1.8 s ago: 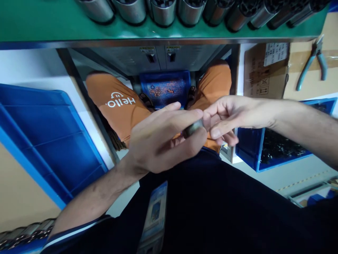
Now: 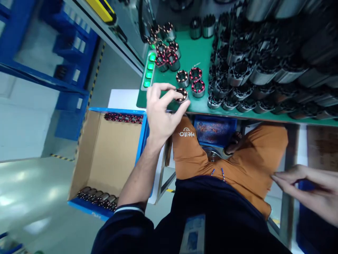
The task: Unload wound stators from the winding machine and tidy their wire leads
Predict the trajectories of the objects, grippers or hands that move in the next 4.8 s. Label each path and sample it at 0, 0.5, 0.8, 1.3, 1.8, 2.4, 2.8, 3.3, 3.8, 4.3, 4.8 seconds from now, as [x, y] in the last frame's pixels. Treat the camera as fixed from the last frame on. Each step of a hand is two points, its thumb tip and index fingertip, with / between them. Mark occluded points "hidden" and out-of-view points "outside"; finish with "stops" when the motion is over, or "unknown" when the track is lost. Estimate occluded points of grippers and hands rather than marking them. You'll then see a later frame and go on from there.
stator with red windings: [173, 61] [172, 55] [207, 69] [269, 165] [272, 166] [276, 154] [264, 157] [257, 168] [256, 163] [252, 163] [248, 162]
left hand: [190, 102]/[183, 101] [186, 68]/[170, 59] [215, 86]/[200, 45] [258, 181]/[266, 161] [250, 171]/[253, 168] [232, 159]/[233, 161] [256, 159]/[257, 157] [255, 163]/[248, 161] [252, 183]/[244, 150] unknown

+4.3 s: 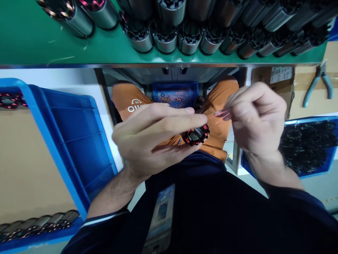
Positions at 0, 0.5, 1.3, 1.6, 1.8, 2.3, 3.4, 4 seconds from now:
stator with red windings: [197, 122] [189, 122] [191, 124] [185, 125] [194, 119] [194, 134] [197, 133] [198, 130]
right hand: [228, 108]/[231, 109] [206, 132]/[210, 123] [198, 119]/[196, 116] [197, 126]/[200, 122] [205, 126]/[206, 125] [220, 138]/[216, 130] [209, 142]/[223, 144] [213, 135]/[225, 138]

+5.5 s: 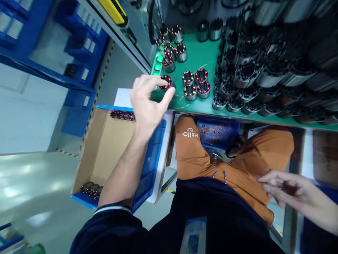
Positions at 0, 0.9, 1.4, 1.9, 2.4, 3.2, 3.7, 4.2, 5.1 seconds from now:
stator with red windings: [165, 83] [182, 91] [195, 97] [195, 97] [195, 97] [195, 97] hidden hidden hidden
stator with red windings: [168, 62] [228, 135] [264, 159] [278, 148] [266, 150] [269, 163] [253, 166] [250, 165] [246, 163]
left hand: [178, 90]/[170, 89] [215, 117]/[199, 95] [253, 181]/[264, 168] [230, 160]/[230, 162] [258, 152]/[255, 150] [239, 151]/[232, 150] [257, 177]/[267, 153] unknown
right hand: [263, 190]/[258, 184] [296, 162]/[256, 145] [266, 166]/[253, 144] [280, 156]/[268, 138] [263, 160]/[264, 138] [269, 170]/[263, 148] [251, 177]/[256, 153] [260, 168]/[266, 158] [255, 159]/[250, 157]

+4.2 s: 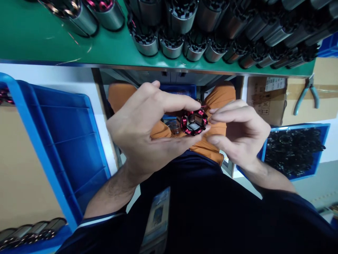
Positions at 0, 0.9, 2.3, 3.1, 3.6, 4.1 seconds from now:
stator with red windings: [200, 130] [197, 129] [201, 137] [196, 132] [197, 130] [202, 136]
right hand: [210, 131]/[216, 117] [204, 122]/[200, 121] [216, 153]/[236, 152] [235, 139]/[244, 134] [224, 140]/[241, 140] [217, 144]/[234, 145]

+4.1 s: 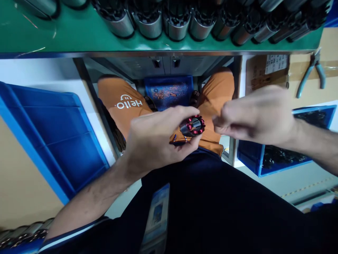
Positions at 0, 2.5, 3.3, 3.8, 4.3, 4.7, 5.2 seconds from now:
stator with red windings: [192, 126] outside stops
stator with copper windings: hidden [188, 125] [216, 97] [203, 115] [194, 104] [190, 119] [177, 103]
left hand: [195, 131]/[200, 119] [177, 146]/[184, 155] [200, 103]/[194, 104] [202, 108]/[194, 107] [194, 131]/[168, 72] [201, 128]/[206, 94] [193, 107]/[180, 80]
right hand: [209, 133]/[228, 134] [195, 133]/[179, 92] [220, 113]/[212, 67] [203, 124]/[196, 77] [193, 117]/[194, 59] [193, 115]/[197, 104] [195, 114]/[199, 109]

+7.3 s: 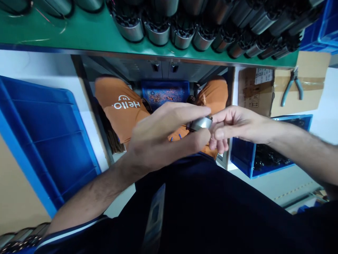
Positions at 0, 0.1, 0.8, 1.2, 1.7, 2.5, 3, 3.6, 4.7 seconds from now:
stator with copper windings: [201, 126] [206, 130] [198, 123] [197, 122] [194, 123] [197, 121] hidden hidden hidden
stator with copper windings: outside outside outside outside outside outside outside outside [203, 95]
left hand: [200, 134]/[209, 138] [200, 140]/[216, 150] [200, 132]/[209, 130] [201, 124]/[204, 126] [201, 130]/[206, 118] [199, 129]/[209, 128] unknown
right hand: [214, 138]/[209, 140] [208, 141]/[211, 144] [206, 137]/[215, 139] [228, 130]/[229, 128] [227, 131]/[246, 125] [219, 145]/[223, 137] [223, 131]/[212, 124] [203, 150]/[199, 141] [219, 87]/[192, 78]

